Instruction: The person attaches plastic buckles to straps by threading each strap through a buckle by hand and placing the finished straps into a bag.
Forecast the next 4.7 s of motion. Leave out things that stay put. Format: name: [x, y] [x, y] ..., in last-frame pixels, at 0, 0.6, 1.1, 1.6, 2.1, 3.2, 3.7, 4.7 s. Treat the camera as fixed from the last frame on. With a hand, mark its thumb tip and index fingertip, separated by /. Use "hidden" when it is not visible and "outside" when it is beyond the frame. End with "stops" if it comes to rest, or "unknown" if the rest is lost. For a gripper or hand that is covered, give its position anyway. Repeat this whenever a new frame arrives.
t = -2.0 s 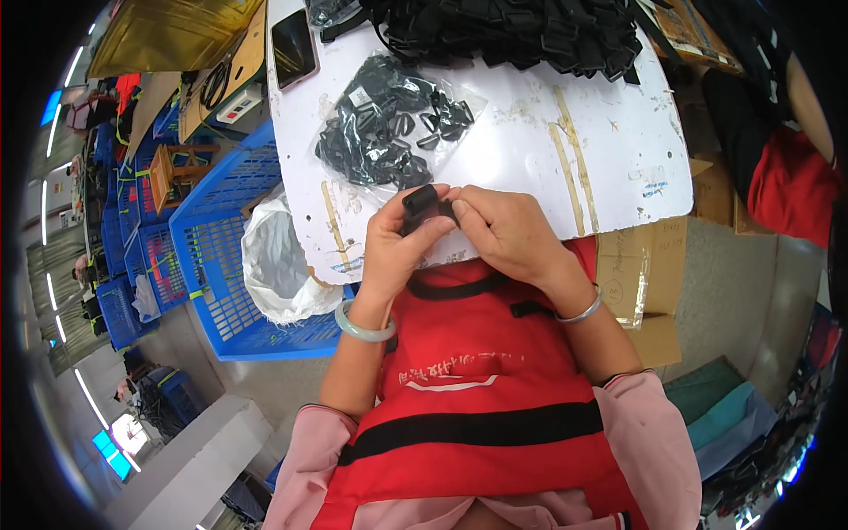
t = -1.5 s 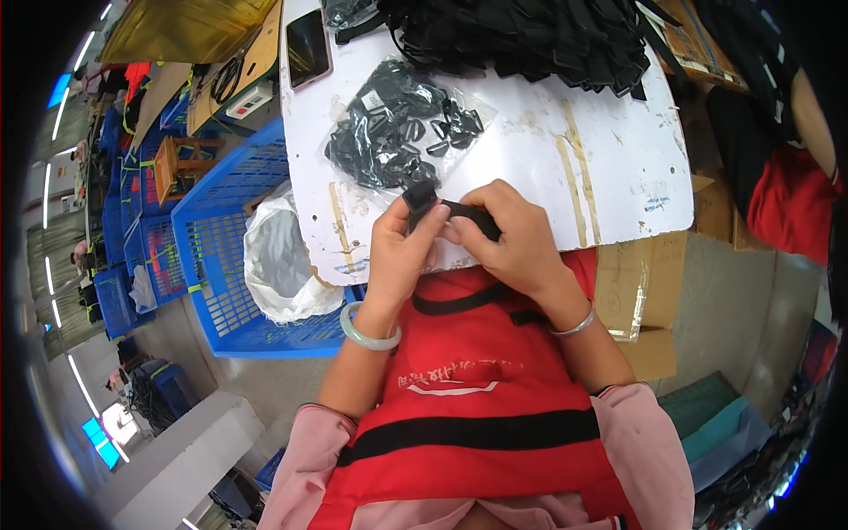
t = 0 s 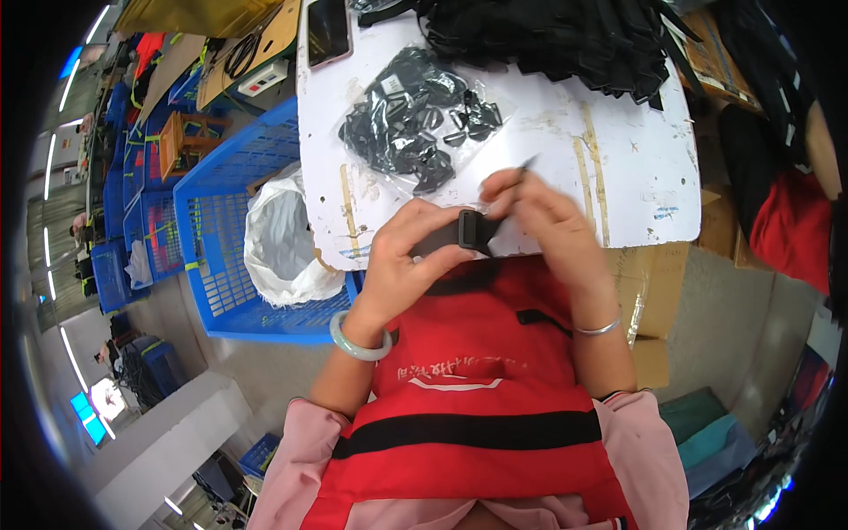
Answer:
black webbing strap: [457, 238] [474, 232] [471, 241] [382, 233] [213, 255] hidden hidden hidden
black webbing strap: hidden hidden hidden hidden hidden [525, 103] [464, 209] [486, 263]
left hand: [461, 253]/[458, 215] [454, 256]/[450, 221] [476, 266]/[469, 228] [251, 242]/[263, 228] [182, 264]/[193, 257] [477, 193]/[496, 183] [310, 223]/[318, 215] [458, 151]/[460, 138]
right hand: [530, 199]/[504, 195] [517, 224]/[525, 236] [486, 251]/[488, 233] [484, 249]/[488, 212] [503, 215]/[499, 210] [526, 178]/[518, 160] [700, 155]/[693, 158] [542, 193]/[534, 199]

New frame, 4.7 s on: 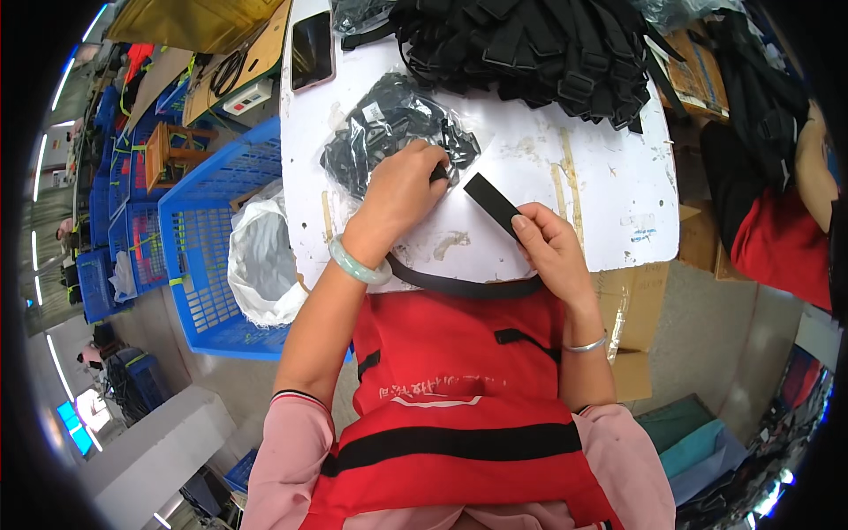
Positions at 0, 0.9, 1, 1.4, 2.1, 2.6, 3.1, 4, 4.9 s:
black webbing strap: [464, 289] [456, 286] [460, 296] [448, 300] [447, 302] [448, 295] [447, 303] [452, 269] [430, 330]
small black plastic buckle: hidden [431, 148] [433, 156] [422, 180] [430, 203] [451, 219] hidden hidden hidden
left hand: [437, 178]/[439, 166] [421, 163]/[425, 148] [422, 177]/[425, 162] [417, 186]/[416, 176] [429, 213]/[425, 198] [445, 235]/[447, 213] [433, 224]/[433, 229] [273, 177]/[289, 159] [339, 212]/[422, 180]
right hand: [519, 221]/[511, 226] [517, 218]/[507, 220] [512, 207]/[503, 207] [483, 206]/[493, 209] [454, 220]/[456, 213] [465, 229]/[471, 231] [452, 233]/[459, 223] [670, 208]/[660, 213] [428, 238]/[425, 256]

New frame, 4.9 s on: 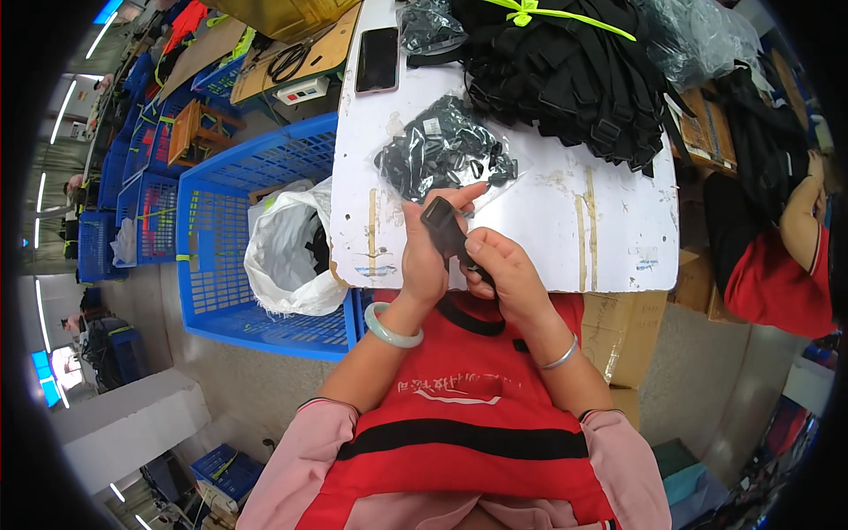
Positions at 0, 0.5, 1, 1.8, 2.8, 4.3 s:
black webbing strap: [466, 319] [477, 324] [478, 323] [510, 266] [474, 273] hidden
left hand: [405, 200]/[475, 189] [442, 214]/[479, 220] [474, 248]/[485, 215] [473, 281]/[469, 251] [439, 249]/[451, 259] [260, 248]/[268, 248]
right hand: [475, 239]/[468, 254] [488, 236]/[480, 253] [509, 228]/[494, 235] [579, 240]/[573, 248] [480, 288]/[486, 252] [526, 188]/[525, 166]

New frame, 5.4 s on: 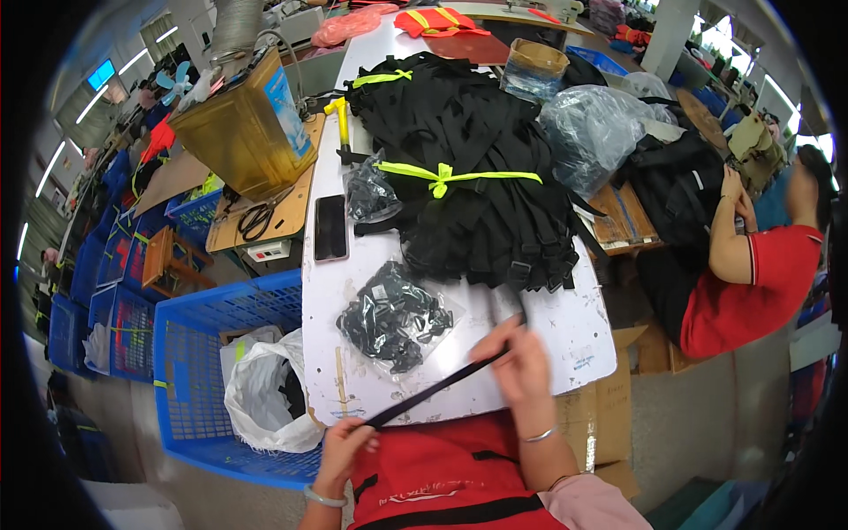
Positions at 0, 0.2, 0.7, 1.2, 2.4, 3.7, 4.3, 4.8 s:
black webbing strap: [437, 387] [454, 368] [457, 421] [440, 426] [442, 438] [449, 436] [426, 431] [421, 436]
small black plastic buckle: hidden hidden hidden hidden [424, 362] [432, 378] [419, 371] [421, 373]
left hand: [366, 429]/[368, 425] [308, 407]/[307, 405] [423, 332]/[420, 319] [416, 338]/[414, 320] [420, 367]/[421, 357] [418, 386]/[425, 363] [411, 381]/[415, 360] [417, 389]/[422, 367]
right hand: [517, 333]/[497, 338] [585, 309]/[572, 299] [527, 345]/[497, 349] [487, 355]/[475, 359] [449, 372]/[452, 382] [443, 379]/[440, 390] [422, 372]/[424, 386] [423, 369]/[423, 383]

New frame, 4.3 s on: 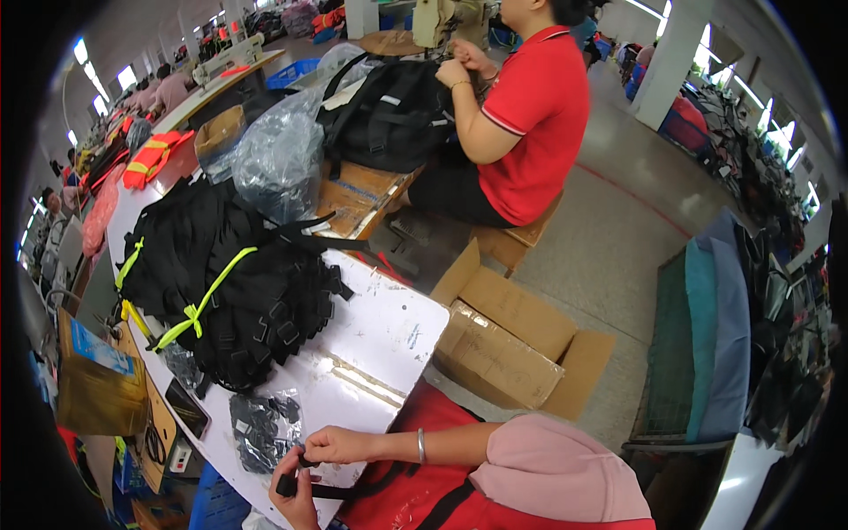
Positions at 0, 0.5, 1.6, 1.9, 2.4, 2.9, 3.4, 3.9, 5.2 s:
black webbing strap: [355, 492] [354, 498] [359, 505] [355, 507] [341, 495] [341, 497] [345, 493] [276, 425] [305, 477]
left hand: [305, 470]/[292, 454] [307, 473]/[296, 456] [316, 475]/[318, 471] [291, 481]/[295, 480] [275, 485]/[306, 465] [279, 489]/[299, 458] [318, 470]/[306, 463] [277, 495]/[260, 483] [316, 485]/[291, 471]
right hand: [306, 458]/[319, 464] [302, 456]/[315, 464] [315, 471]/[320, 466] [328, 467]/[324, 456] [314, 469]/[322, 478] [314, 465]/[319, 474] [304, 456]/[295, 456] [312, 292]/[302, 306] [304, 461]/[313, 457]

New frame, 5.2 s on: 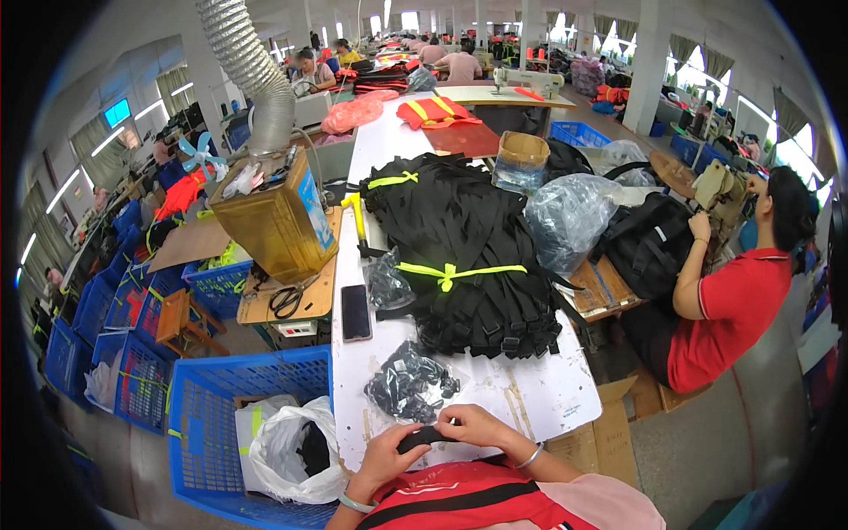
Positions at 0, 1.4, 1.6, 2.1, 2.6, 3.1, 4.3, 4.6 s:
black webbing strap: [424, 437] [431, 440] [431, 443] [430, 426] [381, 419] [281, 455] hidden hidden
left hand: [429, 448]/[420, 426] [429, 454]/[431, 425] [434, 454]/[435, 425] [412, 429]/[414, 433] [272, 415]/[280, 416] [171, 456]/[176, 457] [368, 322]/[344, 301] [367, 311]/[347, 290]
right hand: [438, 428]/[442, 430] [451, 428]/[461, 435] [444, 431]/[451, 437] [421, 442]/[425, 419] [458, 421]/[457, 404] [409, 457]/[403, 447] [447, 406]/[450, 381] [446, 408]/[449, 384]

